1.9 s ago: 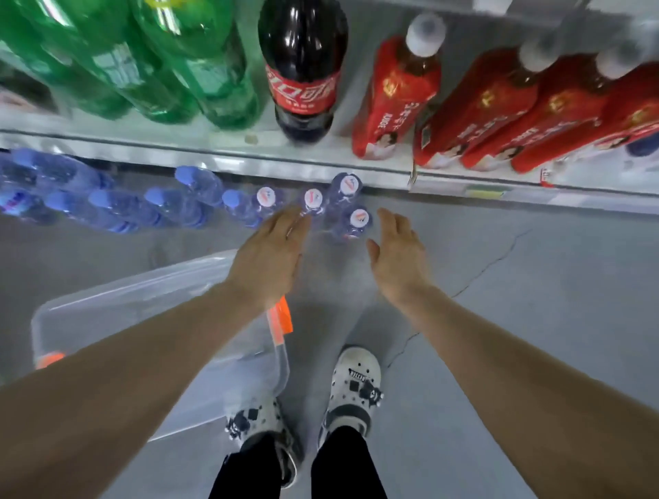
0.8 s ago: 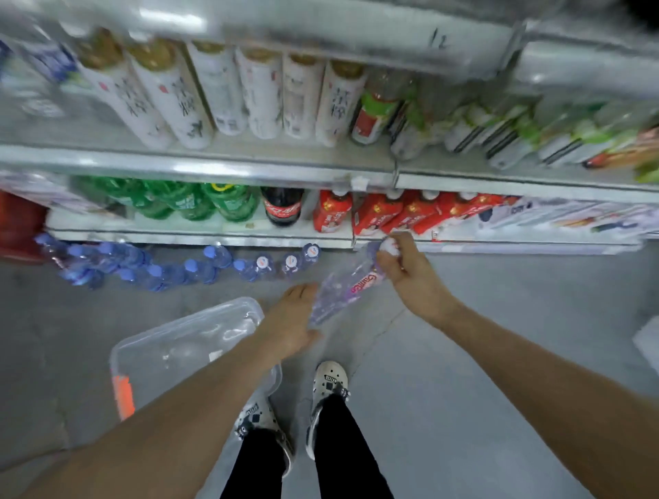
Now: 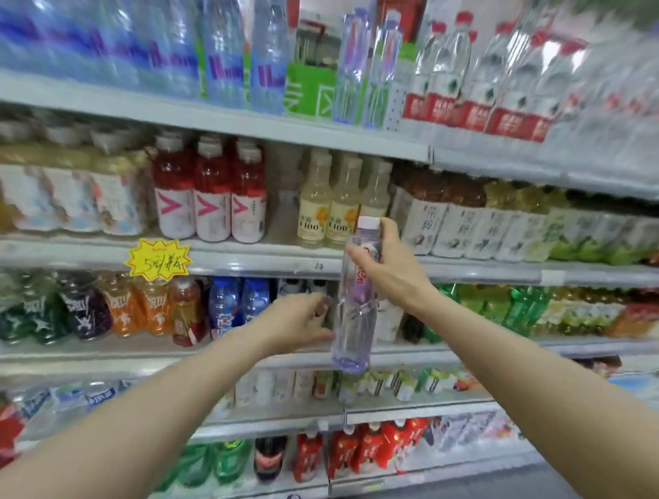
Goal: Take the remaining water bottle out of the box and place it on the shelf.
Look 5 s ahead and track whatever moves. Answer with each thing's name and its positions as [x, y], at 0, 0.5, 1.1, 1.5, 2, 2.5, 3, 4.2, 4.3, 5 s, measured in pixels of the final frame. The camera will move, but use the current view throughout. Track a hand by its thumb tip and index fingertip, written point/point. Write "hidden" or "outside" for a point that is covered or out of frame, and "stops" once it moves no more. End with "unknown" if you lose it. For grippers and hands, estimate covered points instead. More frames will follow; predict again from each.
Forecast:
clear Ganten water bottle with white cap: [358, 295] [421, 38] [388, 72] [386, 75] [386, 73] [389, 75] [391, 73] hidden hidden hidden
left hand: [338, 336]/[332, 305] [353, 97]/[344, 72] [349, 114]/[328, 104] [356, 114]/[331, 99] [353, 115]/[329, 99] [352, 114]/[329, 99] [353, 112]/[329, 94] [240, 359]/[237, 324] [239, 405]/[238, 373] outside
right hand: [348, 244]/[368, 228] outside [392, 18]/outside [387, 31]/outside [377, 48]/outside [388, 51]/[414, 9] [390, 53]/[416, 12] [309, 340]/[306, 313] [303, 389]/[299, 362] outside/[300, 490]

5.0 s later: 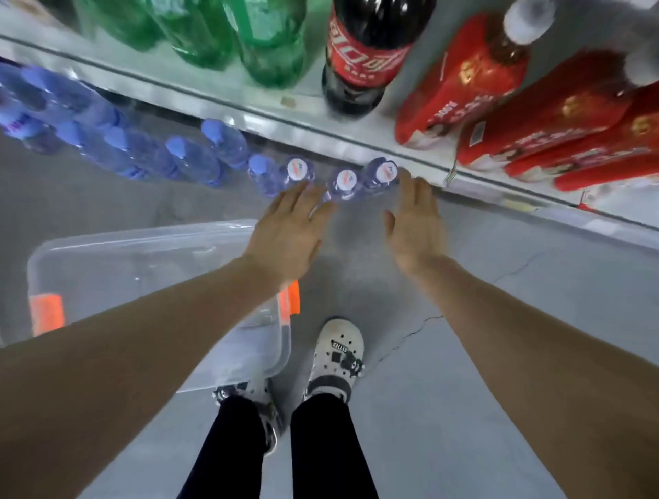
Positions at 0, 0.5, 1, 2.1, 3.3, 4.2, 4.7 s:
clear Ganten water bottle with white cap: [377, 176] [381, 189] hidden hidden hidden hidden hidden
left hand: [306, 245]/[323, 204] [320, 222]/[343, 185] [396, 336]/[401, 227] unknown
right hand: [389, 212]/[405, 167] [384, 190]/[390, 183] [615, 195]/[627, 172] unknown

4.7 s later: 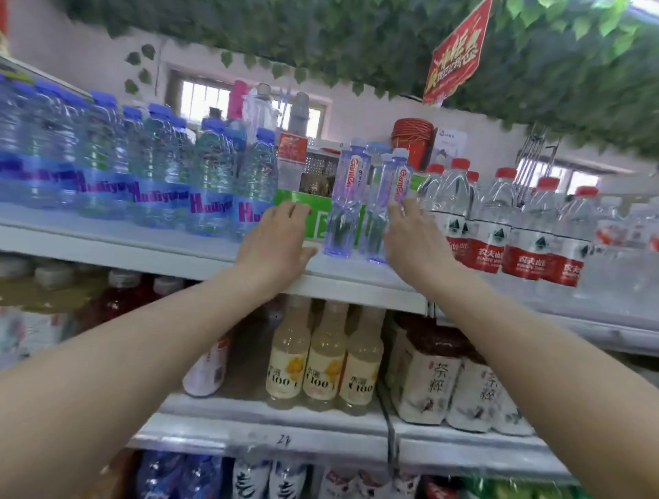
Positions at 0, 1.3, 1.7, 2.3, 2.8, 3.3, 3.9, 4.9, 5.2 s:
clear Ganten water bottle with white cap: outside outside outside outside outside outside [349, 203] [358, 200] [356, 200]
left hand: [317, 247]/[307, 208] outside outside outside outside outside [361, 262]/[338, 240] [359, 259]/[334, 230] [359, 258]/[331, 228]
right hand: [396, 237]/[394, 200] outside outside outside outside [266, 392]/[262, 381] [417, 144]/[410, 130] [390, 179]/[393, 153] [389, 179]/[392, 153]

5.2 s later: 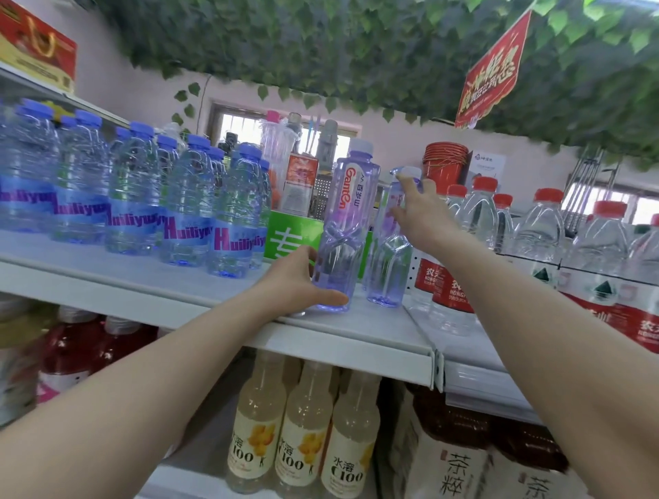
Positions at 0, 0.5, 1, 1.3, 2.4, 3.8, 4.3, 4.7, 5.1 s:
clear Ganten water bottle with white cap: outside outside outside outside outside outside outside [378, 264] [414, 233]
left hand: [350, 298]/[321, 259] [339, 293]/[311, 241] [174, 465]/[180, 404] outside outside outside outside [251, 333]/[261, 285] [328, 290]/[305, 243]
right hand: [396, 202]/[400, 172] [404, 236]/[407, 195] [300, 468]/[320, 415] outside outside outside outside/[222, 443] [342, 145]/[389, 143] [405, 163]/[441, 149]

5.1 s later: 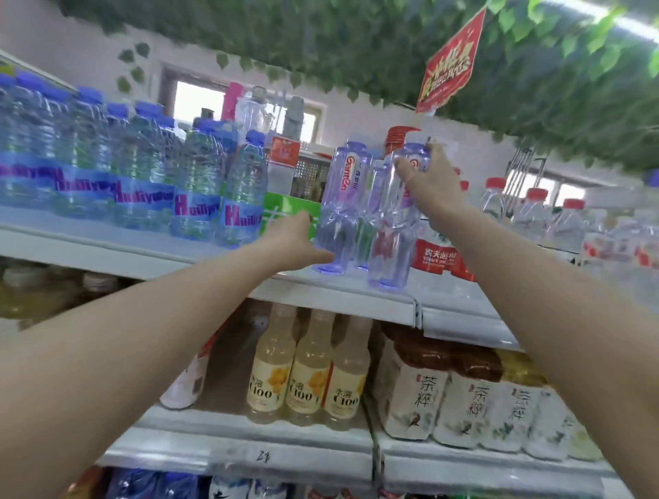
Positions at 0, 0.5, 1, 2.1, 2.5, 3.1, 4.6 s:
left hand: [334, 256]/[309, 219] [350, 263]/[322, 240] [348, 264]/[323, 234] [107, 438]/[129, 392] outside outside outside
right hand: [396, 155]/[422, 144] [412, 154]/[410, 159] [378, 185]/[413, 160] [237, 425]/[256, 382] outside outside outside

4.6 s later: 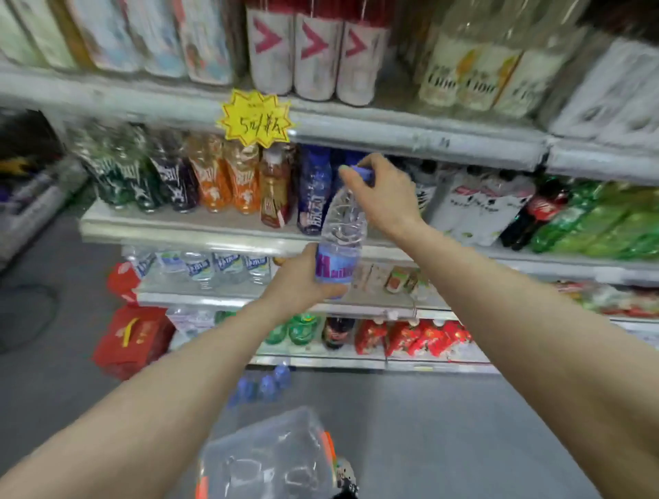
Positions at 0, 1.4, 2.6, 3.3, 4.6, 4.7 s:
Huiliyuan water bottle with blue cap: [342, 233] outside outside hidden hidden hidden
left hand: [346, 292]/[330, 256] outside outside [224, 57]/[229, 38] [250, 320]/[259, 314] [244, 340]/[254, 334]
right hand: [344, 165]/[357, 171] outside outside [338, 90]/[340, 55] [275, 361]/[287, 350] [269, 378]/[279, 368]

